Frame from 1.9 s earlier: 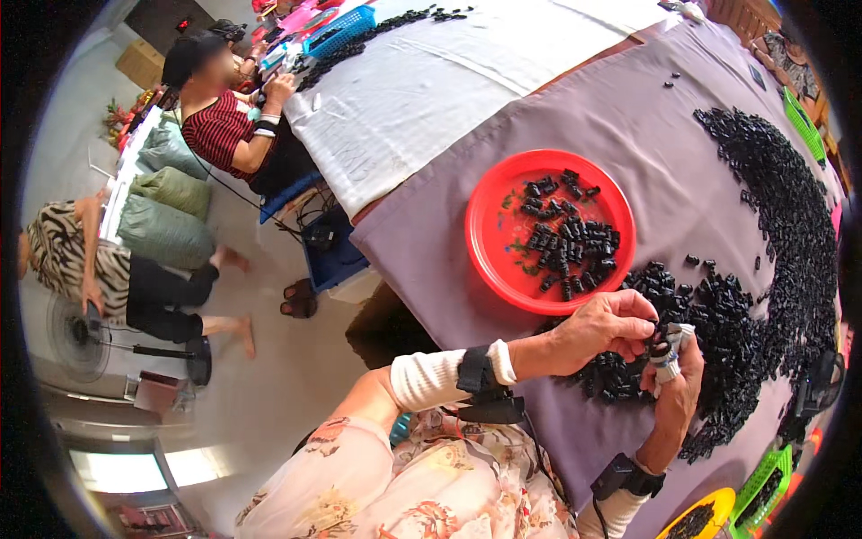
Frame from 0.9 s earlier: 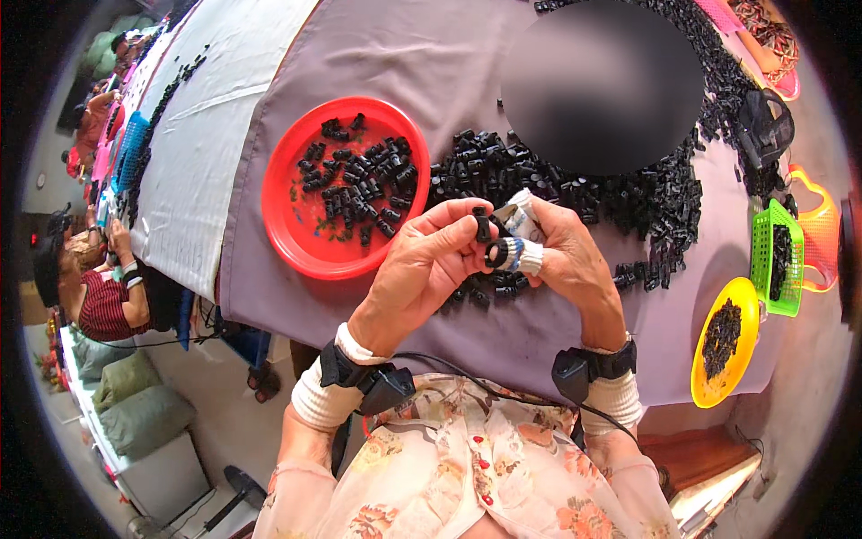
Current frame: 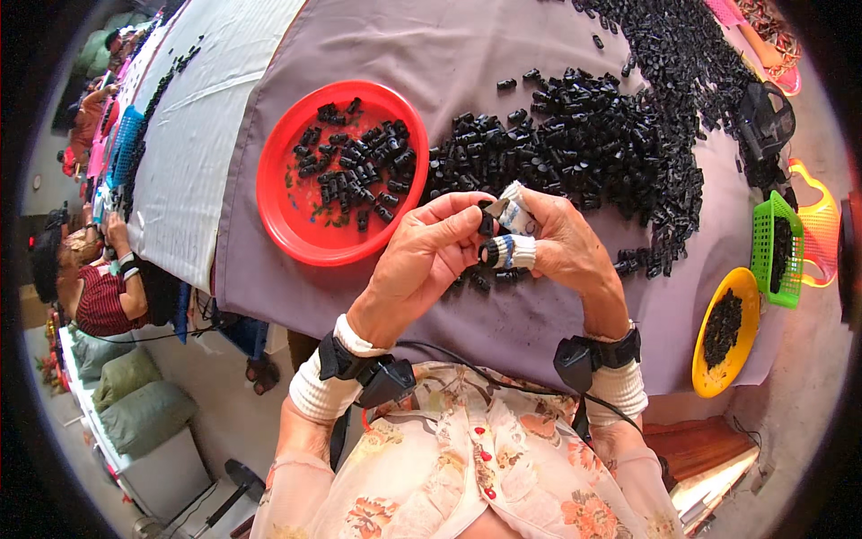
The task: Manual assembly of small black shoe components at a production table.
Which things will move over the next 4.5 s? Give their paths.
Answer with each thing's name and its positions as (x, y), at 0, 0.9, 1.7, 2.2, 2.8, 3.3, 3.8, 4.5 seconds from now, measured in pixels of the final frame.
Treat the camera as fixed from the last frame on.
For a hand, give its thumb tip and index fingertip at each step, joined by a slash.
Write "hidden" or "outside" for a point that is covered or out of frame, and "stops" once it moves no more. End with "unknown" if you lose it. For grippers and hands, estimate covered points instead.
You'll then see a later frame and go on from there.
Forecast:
small metal trimming blade: (496, 209) (493, 204) (491, 213) (492, 204) (506, 197) (497, 201) (496, 198) (522, 192)
right hand: (488, 251)/(502, 228) (477, 251)/(493, 223) (479, 256)/(495, 229) (481, 251)/(502, 221) (486, 234)/(500, 207) (482, 238)/(494, 209) (482, 236)/(492, 205) (510, 217)/(500, 192)

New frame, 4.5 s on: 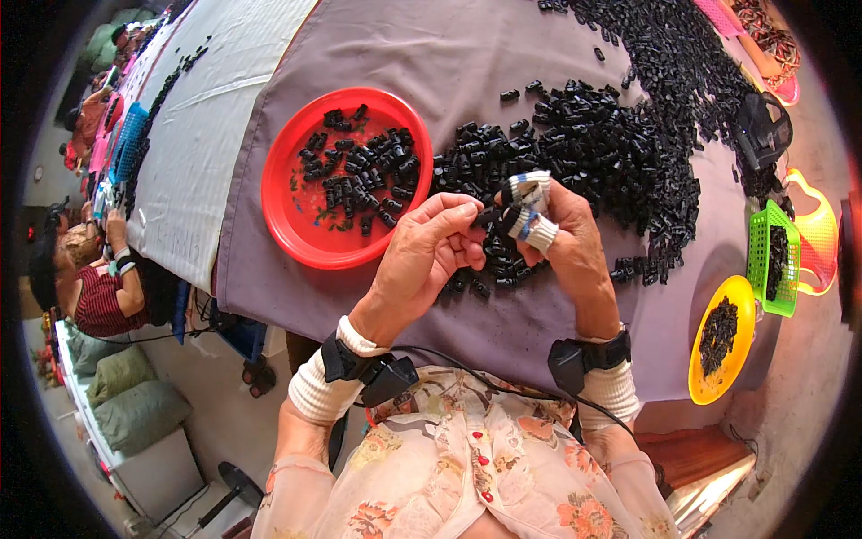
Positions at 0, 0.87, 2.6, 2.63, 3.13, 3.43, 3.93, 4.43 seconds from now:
small metal trimming blade: (523, 199) (510, 206) (562, 192) (560, 194) (559, 204) (537, 191) (503, 193) (518, 203)
small black plastic shoe component: hidden hidden hidden hidden hidden (472, 206) (490, 223) (505, 216)
left hand: (462, 207)/(475, 207) (476, 221)/(481, 217) (476, 216)/(476, 200) (489, 223)/(489, 207) (506, 216)/(508, 202) (464, 198)/(471, 194) (477, 219)/(481, 210) (486, 213)/(495, 199)
right hand: (510, 224)/(501, 199) (502, 241)/(499, 217) (568, 215)/(553, 196) (568, 217)/(553, 198) (563, 227)/(548, 206) (535, 223)/(527, 195) (503, 230)/(496, 200) (507, 238)/(507, 205)

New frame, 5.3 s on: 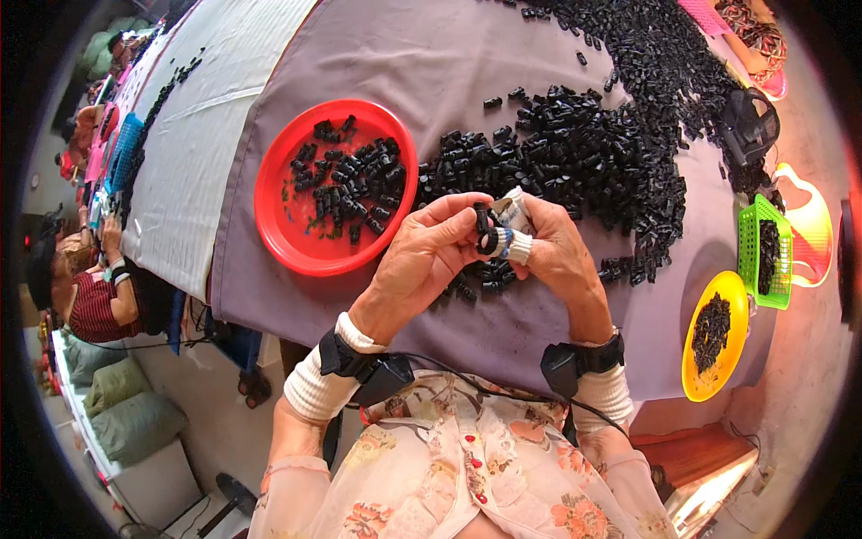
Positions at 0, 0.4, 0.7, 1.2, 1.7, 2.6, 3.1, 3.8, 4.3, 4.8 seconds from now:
small metal trimming blade: (501, 206) (500, 203) (501, 198) (503, 197) (500, 199) (485, 208) (479, 215) stops
left hand: (465, 207)/(484, 196) (460, 210)/(477, 200) (456, 205)/(465, 197) (455, 201)/(470, 189) (453, 206)/(467, 194) (450, 206)/(466, 200) (454, 207)/(473, 199) stops
right hand: (486, 239)/(493, 226) (484, 239)/(491, 219) (486, 232)/(486, 210) (487, 233)/(490, 210) (491, 234)/(489, 214) (468, 245)/(485, 228) (469, 251)/(486, 235) (467, 252)/(476, 231) (465, 255)/(481, 231) (469, 253)/(485, 233)

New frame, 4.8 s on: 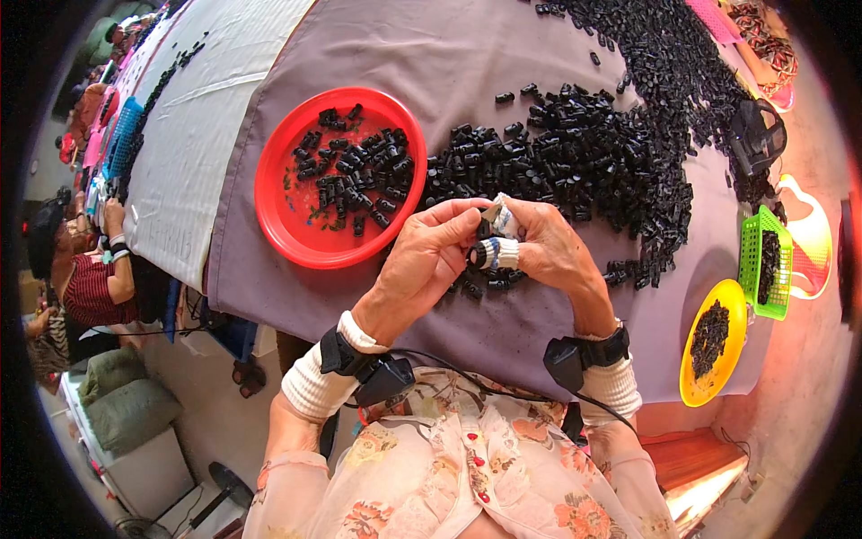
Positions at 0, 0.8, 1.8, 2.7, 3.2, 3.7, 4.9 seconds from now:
small metal trimming blade: (492, 213) (488, 213) (559, 192) (519, 186) (499, 199) (495, 207) (495, 210)
left hand: (465, 211)/(487, 201) (466, 206)/(485, 198) (498, 225)/(482, 212) (468, 198)/(484, 186) (462, 201)/(481, 190) (469, 204)/(487, 194) (472, 203)/(488, 193)
right hand: (478, 252)/(494, 231) (473, 249)/(487, 233) (562, 225)/(547, 207) (496, 221)/(497, 193) (486, 241)/(493, 215) (486, 249)/(497, 228) (480, 250)/(491, 232)

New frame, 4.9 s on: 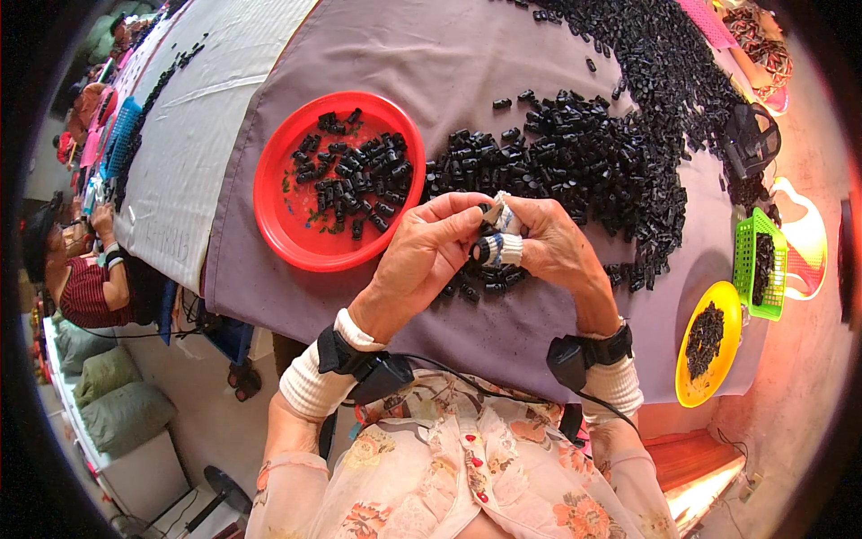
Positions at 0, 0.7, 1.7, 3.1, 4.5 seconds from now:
small metal trimming blade: (493, 213) (515, 183) hidden (535, 212) (505, 211)
left hand: (470, 206)/(486, 196) (471, 219)/(482, 210) (476, 224)/(488, 225) (466, 209)/(487, 202) (454, 210)/(475, 200)
right hand: (478, 253)/(489, 235) (497, 217)/(494, 197) (506, 233)/(497, 207) (529, 243)/(522, 217) (484, 252)/(496, 222)

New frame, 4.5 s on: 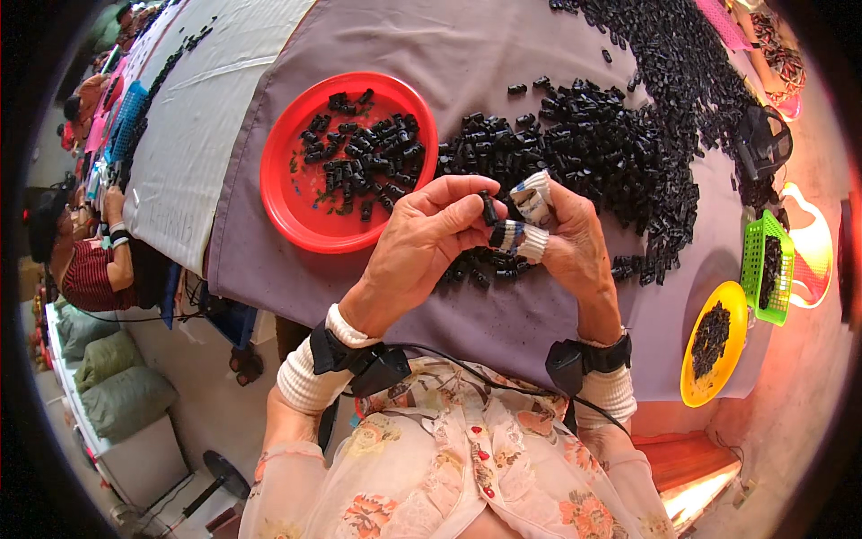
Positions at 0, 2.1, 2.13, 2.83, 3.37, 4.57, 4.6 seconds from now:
small metal trimming blade: (521, 197) (495, 209) (495, 208) (521, 195) hidden hidden hidden
small black plastic shoe component: (490, 210) (486, 226) (487, 225) (488, 210) (491, 208) (507, 226) (507, 226)
left hand: (469, 193)/(491, 184) (472, 198)/(490, 192) (473, 198)/(491, 191) (467, 191)/(482, 185) (467, 197)/(482, 195) (492, 214)/(497, 226) (490, 214)/(496, 226)
right hand: (499, 237)/(511, 207) (480, 246)/(486, 223) (480, 246)/(486, 222) (490, 242)/(504, 218) (511, 214)/(504, 185) (519, 236)/(519, 209) (517, 236)/(518, 209)

